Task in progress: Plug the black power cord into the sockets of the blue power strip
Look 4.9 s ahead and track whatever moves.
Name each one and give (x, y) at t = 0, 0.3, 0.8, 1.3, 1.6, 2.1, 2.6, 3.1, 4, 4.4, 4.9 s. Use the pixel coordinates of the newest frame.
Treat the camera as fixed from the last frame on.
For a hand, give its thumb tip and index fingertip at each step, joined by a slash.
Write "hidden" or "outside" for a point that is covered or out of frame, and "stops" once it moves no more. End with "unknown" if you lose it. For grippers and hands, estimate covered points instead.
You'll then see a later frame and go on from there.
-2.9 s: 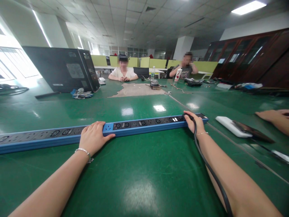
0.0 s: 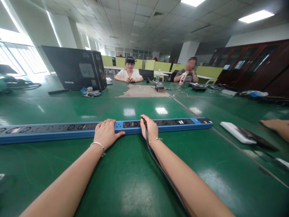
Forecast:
black power cord with plug: (157, 163) (150, 164) (150, 164) (131, 163) (123, 163) (119, 163) (116, 164) (116, 164) (76, 169) (79, 173) (79, 172)
left hand: (123, 131)/(116, 121) (123, 132)/(115, 121) (123, 131)/(116, 121) (120, 128)/(116, 122) (115, 124)/(116, 122) (115, 125)/(116, 122) (116, 129)/(122, 117) (122, 126)/(124, 121) (91, 124)/(93, 119) (93, 127)/(95, 122) (93, 127)/(95, 121)
right hand: (142, 119)/(140, 116) (142, 122)/(140, 118) (143, 122)/(141, 117) (120, 121)/(120, 117) (116, 123)/(115, 118) (115, 123)/(115, 119) (119, 129)/(116, 119) (131, 134)/(129, 123) unknown

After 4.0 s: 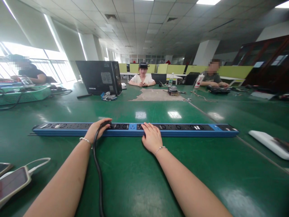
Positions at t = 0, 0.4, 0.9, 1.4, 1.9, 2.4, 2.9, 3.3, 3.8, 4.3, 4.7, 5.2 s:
black power cord with plug: (97, 163) (99, 166) (99, 165) (117, 162) (123, 163) (124, 164) (125, 166) (141, 163) (164, 166) (158, 167) stops
left hand: (110, 125)/(111, 120) (111, 127)/(113, 122) (111, 127)/(113, 122) (130, 123)/(131, 116) (133, 125)/(136, 120) (134, 128)/(137, 122) (130, 132)/(130, 119) (135, 133)/(130, 123) stops

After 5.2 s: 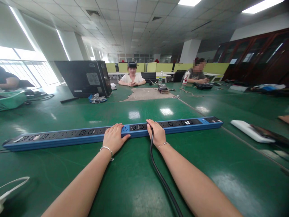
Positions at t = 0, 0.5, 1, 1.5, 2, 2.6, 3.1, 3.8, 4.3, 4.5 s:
black power cord with plug: (154, 165) (183, 162) (191, 162) (193, 163) (198, 164) (193, 165) (208, 160) (220, 159) (216, 161) (216, 162)
right hand: (149, 125)/(146, 121) (174, 116)/(175, 110) (180, 119)/(178, 116) (177, 120)/(175, 116) (179, 120)/(177, 116) (178, 122)/(175, 118) (197, 114)/(194, 111) (201, 117)/(198, 115) (198, 120)/(196, 117) (198, 120)/(195, 117)

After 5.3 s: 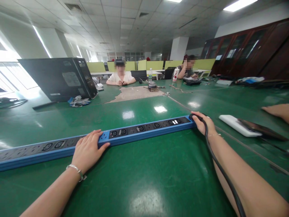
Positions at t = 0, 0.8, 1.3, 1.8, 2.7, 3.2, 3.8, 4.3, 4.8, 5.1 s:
black power cord with plug: (216, 160) (214, 161) (210, 163) (207, 165) (185, 166) (180, 170) (156, 169) (138, 172) stops
left hand: (108, 142)/(102, 132) (108, 142)/(102, 133) (108, 142)/(103, 132) (108, 142)/(103, 132) (109, 142)/(103, 132) (108, 142)/(103, 132) (109, 142)/(104, 132) (109, 142)/(104, 132) (113, 143)/(110, 130) (129, 137)/(129, 124)
right hand: (194, 116)/(191, 113) (191, 114)/(188, 112) (189, 117)/(186, 113) (187, 118)/(185, 115) (165, 120)/(162, 117) (165, 122)/(163, 118) (134, 124)/(132, 121) (130, 126)/(128, 123) (132, 134)/(131, 123) (133, 137)/(134, 124)

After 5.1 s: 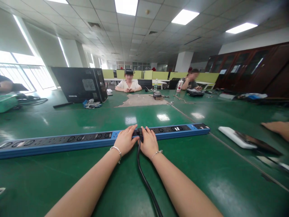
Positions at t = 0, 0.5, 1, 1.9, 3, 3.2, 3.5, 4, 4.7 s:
black power cord with plug: (140, 169) (138, 165) (137, 162) (102, 173) (105, 177) (105, 178) (105, 180) (106, 178) (96, 177)
left hand: (136, 138)/(137, 127) (138, 133)/(140, 129) (139, 126)/(138, 121) (115, 133)/(116, 127) (115, 134)/(115, 128) (116, 135)/(117, 129) (118, 136)/(118, 130) (119, 135)/(118, 130) (97, 127)/(95, 121)

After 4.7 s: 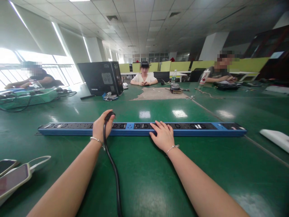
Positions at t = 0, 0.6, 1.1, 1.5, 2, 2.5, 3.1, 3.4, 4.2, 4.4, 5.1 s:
black power cord with plug: (112, 162) (96, 166) (97, 168) (96, 163) (119, 162) (119, 165) (121, 162) (121, 161) (156, 166) (161, 165) (151, 165)
left hand: (114, 117)/(112, 112) (108, 125)/(108, 120) (108, 127)/(109, 122) (105, 120)/(104, 114) (129, 124)/(131, 119) (131, 127)/(133, 122) (128, 134)/(130, 121) (128, 133)/(128, 120) (133, 134)/(129, 123) stops
right hand: (151, 132)/(151, 125) (151, 132)/(151, 125) (151, 132)/(151, 125) (151, 132)/(151, 124) (151, 132)/(151, 125) (151, 132)/(151, 125) (128, 132)/(129, 121) (131, 129)/(127, 123) (154, 122)/(153, 117) (155, 123)/(153, 118) (152, 125)/(149, 120)

